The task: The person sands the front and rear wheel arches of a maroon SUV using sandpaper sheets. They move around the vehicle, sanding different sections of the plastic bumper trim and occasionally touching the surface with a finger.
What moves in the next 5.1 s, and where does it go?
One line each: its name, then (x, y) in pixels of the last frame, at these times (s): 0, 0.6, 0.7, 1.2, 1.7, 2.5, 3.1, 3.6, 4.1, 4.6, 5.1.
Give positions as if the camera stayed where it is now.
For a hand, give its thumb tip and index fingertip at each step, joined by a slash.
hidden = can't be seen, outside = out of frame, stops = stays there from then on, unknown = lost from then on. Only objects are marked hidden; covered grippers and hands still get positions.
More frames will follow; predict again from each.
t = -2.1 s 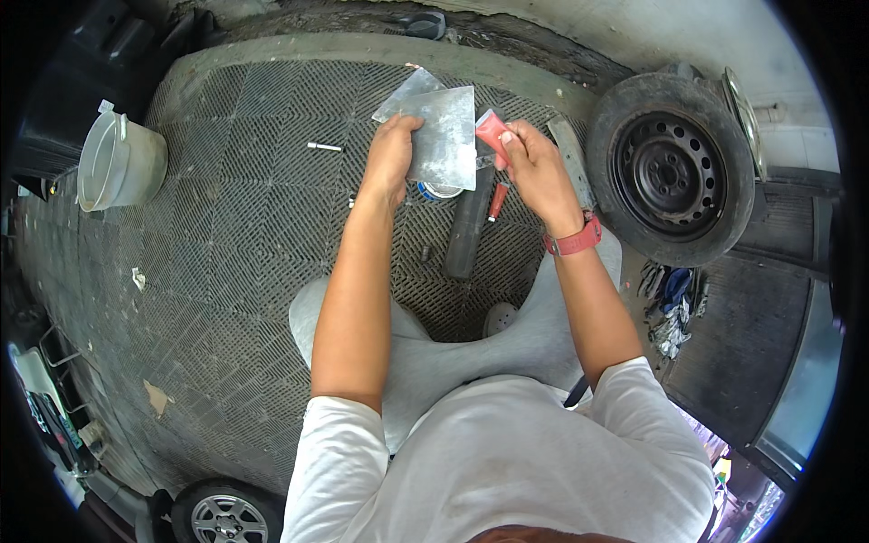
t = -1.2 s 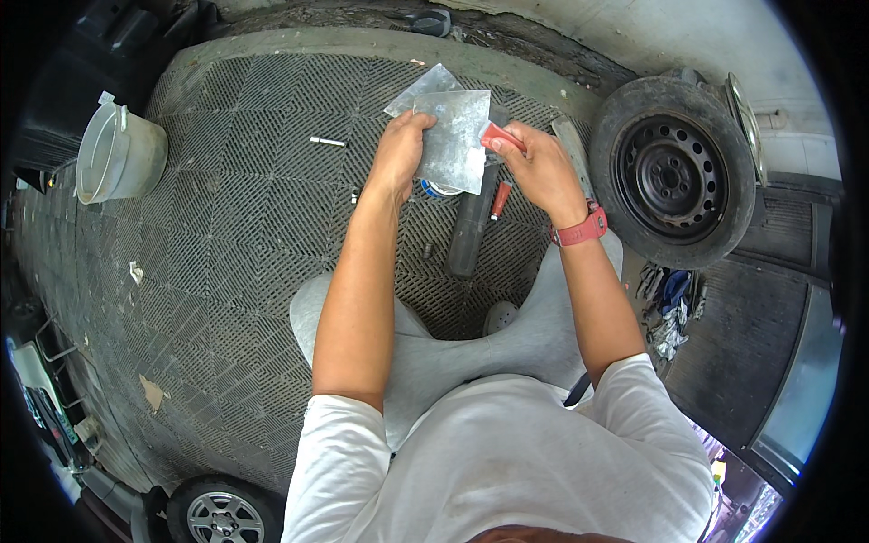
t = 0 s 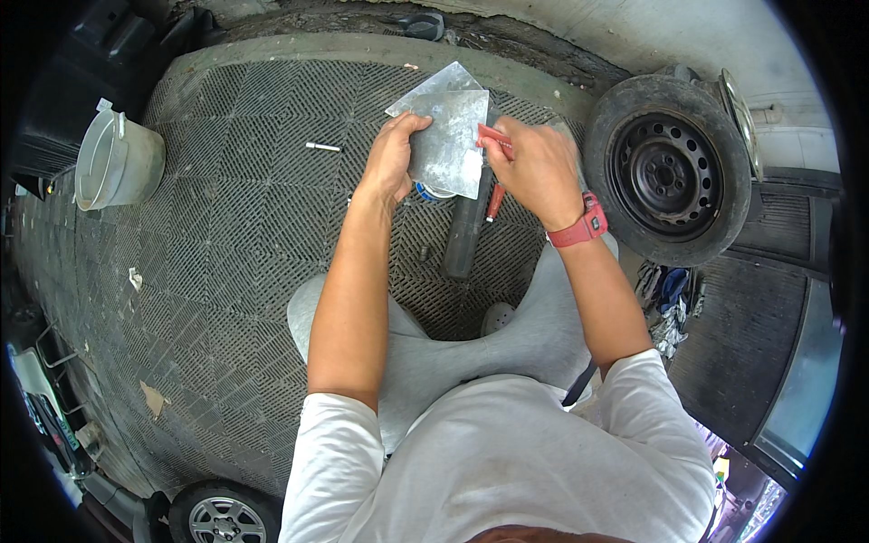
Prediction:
metal putty scraper with filler and red hardener: (451, 143) (454, 142) (454, 143) (455, 141) (432, 114) (235, 286) hidden hidden hidden hidden hidden
plain metal putty scraper: (440, 83) (447, 83) (447, 82) (450, 83) (388, 77) hidden hidden hidden hidden hidden hidden
red hardener tube: (494, 137) (495, 137) (495, 138) (495, 136) (507, 225) stops
left hand: (428, 118)/(439, 113) (431, 118)/(441, 113) (430, 118)/(442, 114) (431, 117)/(443, 114) (396, 105)/(405, 100) (27, 318)/(180, 166) unknown
right hand: (490, 142)/(502, 144) (491, 143)/(503, 141) (491, 143)/(503, 141) (497, 135)/(507, 132) (512, 210)/(504, 220) unknown

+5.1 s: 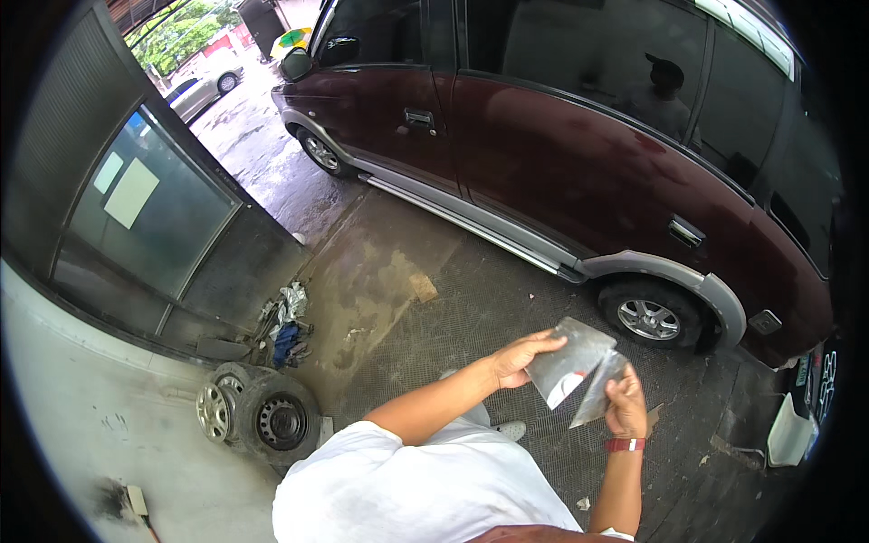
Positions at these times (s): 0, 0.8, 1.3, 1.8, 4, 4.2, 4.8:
metal putty scraper with filler and red hardener: (568, 360) (475, 351) (470, 369) (458, 360) (511, 365) (513, 364) (436, 345)
plain metal putty scraper: (599, 388) (498, 364) (516, 358) (501, 374) (501, 404) (502, 399) (494, 379)
left hand: (565, 337)/(578, 332) (453, 343)/(459, 327) (446, 356)/(447, 334) (436, 350)/(445, 334) unknown
right hand: (608, 381)/(613, 356) (507, 406)/(484, 373) (513, 396)/(482, 372) (518, 405)/(499, 371) (517, 397)/(521, 403) (516, 397)/(519, 400) (498, 390)/(511, 376)

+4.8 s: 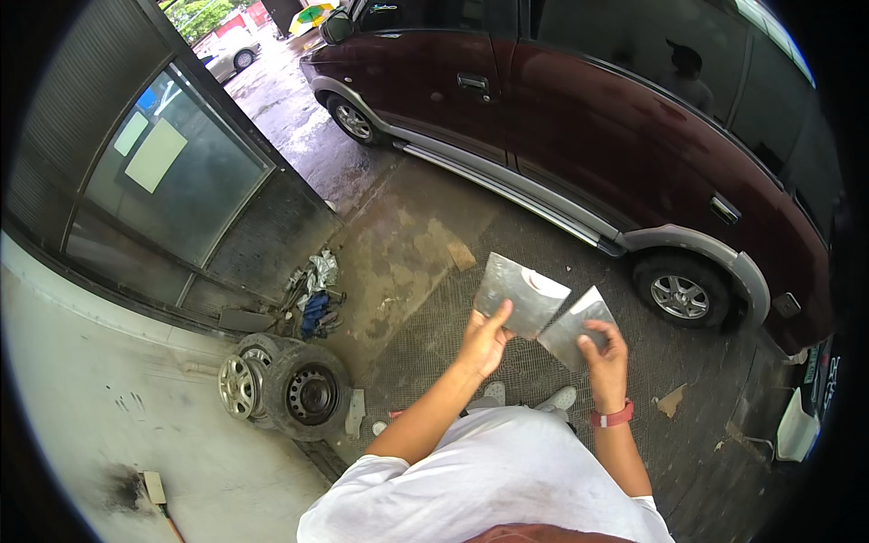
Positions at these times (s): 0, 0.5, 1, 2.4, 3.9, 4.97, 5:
metal putty scraper with filler and red hardener: (521, 295) (531, 315) (505, 290) (541, 303) (536, 290) (544, 310) (548, 310)
plain metal putty scraper: (577, 329) (587, 343) (570, 322) (589, 292) (578, 290) (584, 300) (591, 301)
left hand: (507, 304)/(506, 290) (525, 311)/(527, 292) (496, 287)/(483, 271) (525, 288)/(523, 270) (522, 284)/(515, 265) (530, 291)/(529, 272) (533, 294)/(532, 274)
right hand: (582, 340)/(593, 326) (597, 338)/(602, 319) (579, 349)/(548, 331) (590, 320)/(579, 280) (588, 329)/(569, 296) (594, 324)/(580, 291) (592, 325)/(583, 289)

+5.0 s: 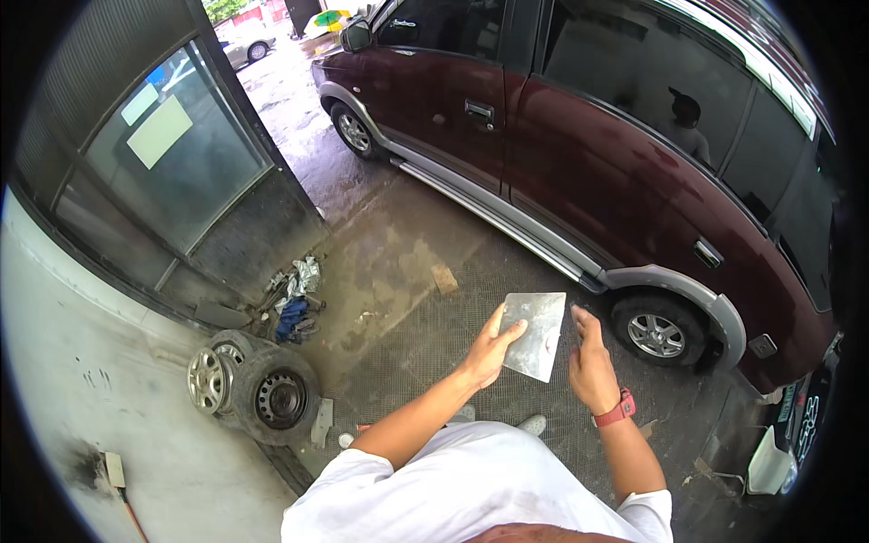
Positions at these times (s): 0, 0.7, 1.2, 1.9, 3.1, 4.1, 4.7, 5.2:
metal putty scraper with filler and red hardener: (534, 334) (537, 356) (523, 319) (513, 307) (524, 306) (513, 297) (540, 334) (526, 313)
plain metal putty scraper: (576, 329) (583, 360) (563, 340) (572, 327) (540, 381) (565, 376) (592, 323) (564, 319)
left hand: (522, 317)/(522, 299) (532, 331)/(538, 312) (516, 317)/(496, 300) (501, 306)/(488, 290) (514, 301)/(509, 284) (508, 295)/(504, 281) (533, 321)/(528, 303) (513, 305)/(511, 290)
right hand: (575, 351)/(569, 317) (590, 353)/(592, 330) (562, 370)/(540, 349) (577, 358)/(553, 333) (551, 376)/(550, 348) (576, 374)/(572, 356) (581, 356)/(567, 326) (560, 360)/(549, 332)

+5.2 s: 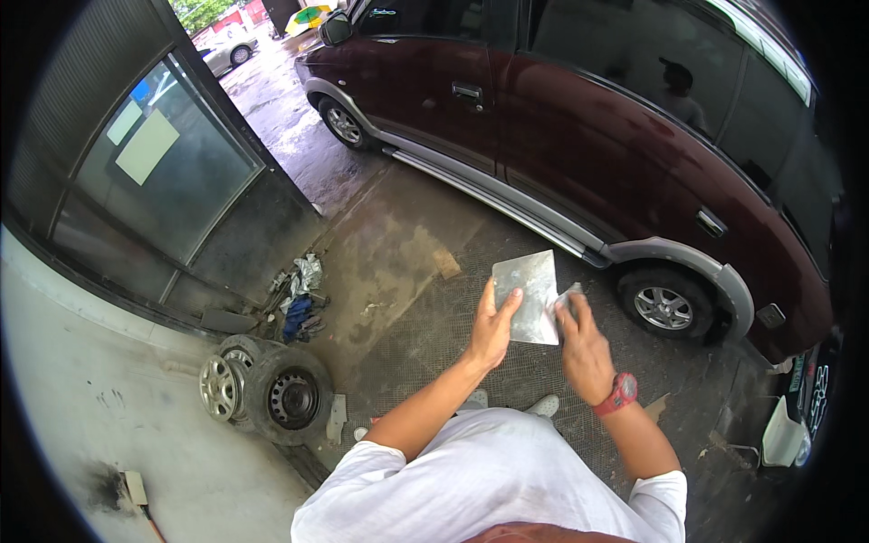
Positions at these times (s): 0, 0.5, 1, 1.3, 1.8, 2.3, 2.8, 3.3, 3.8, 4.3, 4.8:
metal putty scraper with filler and red hardener: (528, 296) (535, 311) (522, 295) (512, 287) (538, 340) (518, 293) (515, 293) (518, 291) (622, 344) (697, 359) (700, 390)
plain metal putty scraper: (568, 300) (585, 295) (568, 298) (564, 322) (590, 336) (561, 331) (580, 290) (576, 328) (657, 346) (699, 417) (733, 400)
left hand: (514, 289)/(511, 274) (520, 295)/(512, 279) (512, 291)/(510, 275) (503, 286)/(500, 271) (530, 312)/(534, 292) (509, 292)/(493, 273) (505, 285)/(502, 269) (511, 289)/(503, 272) (619, 332)/(618, 315) (701, 354)/(693, 338) (707, 377)/(700, 358)
right hand: (566, 342)/(553, 314) (578, 335)/(553, 308) (571, 336)/(557, 310) (563, 335)/(561, 302) (597, 326)/(597, 302) (567, 356)/(541, 337) (582, 324)/(565, 292) (565, 358)/(547, 337) (651, 373)/(663, 341) (707, 415)/(704, 401) (717, 411)/(724, 393)

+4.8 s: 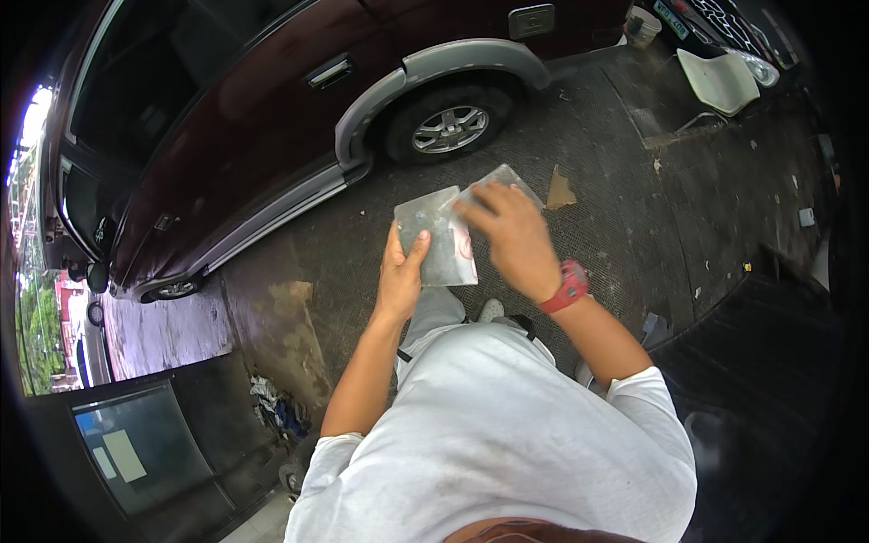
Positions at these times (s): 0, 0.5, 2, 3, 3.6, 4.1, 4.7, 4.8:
metal putty scraper with filler and red hardener: (437, 238) (406, 172) (375, 164) (398, 189) (390, 184) (384, 193) (388, 196) (392, 193)
plain metal putty scraper: (498, 197) (436, 175) (403, 139) (419, 172) (422, 158) (424, 97) (417, 114) (430, 131)
left hand: (414, 229)/(402, 212) (393, 171)/(394, 164) (360, 164)/(362, 174) (392, 191)/(384, 198) (384, 187)/(378, 186) (378, 195)/(375, 193) (383, 198)/(384, 195) (386, 196)/(386, 193)
right hand: (486, 234)/(464, 213) (456, 210)/(428, 186) (402, 136)/(399, 135) (430, 181)/(412, 185) (426, 163)/(415, 150) (435, 100)/(437, 89) (430, 112)/(433, 105) (441, 127)/(439, 119)

